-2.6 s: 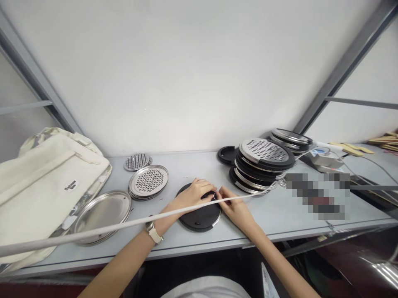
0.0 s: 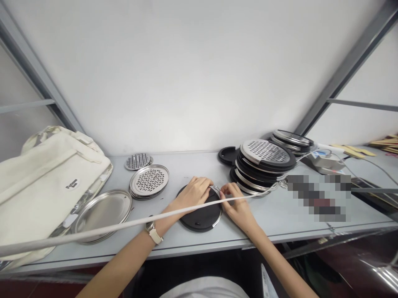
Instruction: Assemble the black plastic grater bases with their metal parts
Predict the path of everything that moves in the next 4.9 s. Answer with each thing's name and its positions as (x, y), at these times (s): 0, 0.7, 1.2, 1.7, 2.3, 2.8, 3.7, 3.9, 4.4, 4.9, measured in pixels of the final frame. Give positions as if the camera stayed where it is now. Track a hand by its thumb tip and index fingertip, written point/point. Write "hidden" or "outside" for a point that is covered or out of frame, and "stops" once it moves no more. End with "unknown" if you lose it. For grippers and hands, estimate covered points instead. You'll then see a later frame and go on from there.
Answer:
left hand: (210, 190)/(214, 189) (210, 190)/(213, 190) (213, 193)/(215, 194) (210, 190)/(211, 194) (215, 196)/(217, 195) (212, 190)/(214, 193) (215, 198)/(218, 193) stops

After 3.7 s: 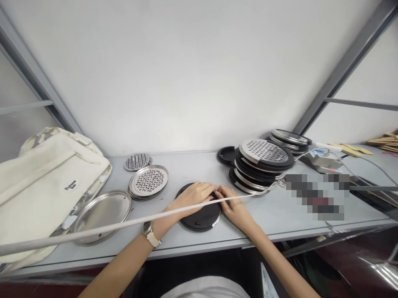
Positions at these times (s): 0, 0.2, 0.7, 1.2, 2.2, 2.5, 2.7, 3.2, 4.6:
left hand: (214, 197)/(218, 193) (214, 197)/(218, 193) (213, 197)/(219, 189) (213, 197)/(220, 187) (212, 193)/(214, 196) (212, 192)/(216, 195) (210, 190)/(215, 192) (215, 196)/(215, 184) (202, 178)/(205, 178)
right hand: (218, 193)/(219, 199) (218, 193)/(220, 200) (218, 194)/(219, 201) (217, 194)/(219, 202) (219, 193)/(220, 196) (220, 190)/(225, 202) (220, 191)/(220, 194) (220, 193)/(218, 194) (209, 186)/(209, 188)

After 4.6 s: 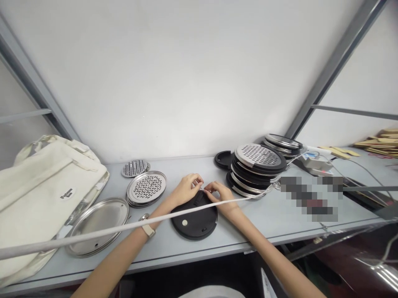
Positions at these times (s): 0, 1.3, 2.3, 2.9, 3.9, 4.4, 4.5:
left hand: (200, 183)/(203, 184) (200, 189)/(204, 192) stops
right hand: (207, 191)/(207, 194) (209, 191)/(208, 196) (213, 198)/(209, 185) (213, 202)/(203, 193) stops

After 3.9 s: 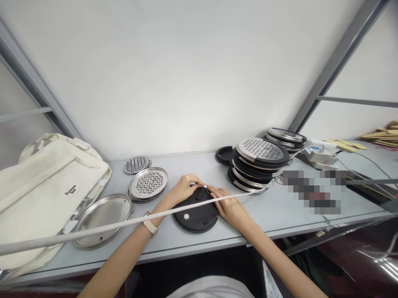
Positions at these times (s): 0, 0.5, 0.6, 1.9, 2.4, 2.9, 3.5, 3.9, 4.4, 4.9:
right hand: (214, 197)/(205, 188) (214, 198)/(205, 189) (214, 198)/(205, 190) (213, 198)/(205, 192) (214, 199)/(205, 193) (213, 199)/(205, 193) (215, 198)/(206, 192) (215, 199)/(206, 191) (215, 200)/(205, 190) (218, 196)/(215, 200)

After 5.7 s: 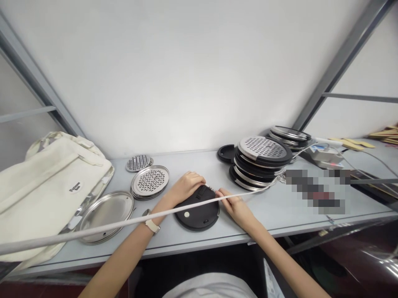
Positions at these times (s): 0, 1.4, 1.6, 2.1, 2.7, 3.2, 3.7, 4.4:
right hand: (218, 195)/(214, 197) (217, 195)/(207, 188) (217, 194)/(208, 189) (216, 197)/(206, 188) (216, 197)/(206, 191) (217, 197)/(207, 189) stops

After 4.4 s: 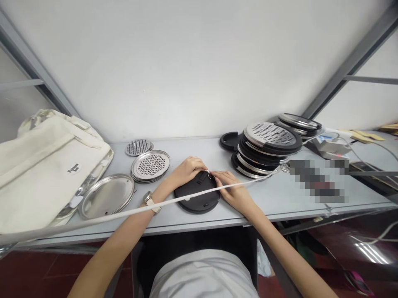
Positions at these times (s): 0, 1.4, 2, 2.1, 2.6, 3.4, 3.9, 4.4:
right hand: (218, 182)/(209, 173) (216, 183)/(208, 177) (216, 184)/(209, 177) (216, 183)/(209, 177) (217, 183)/(209, 176) (209, 170)/(209, 172) (211, 173)/(211, 175) (213, 172)/(213, 176)

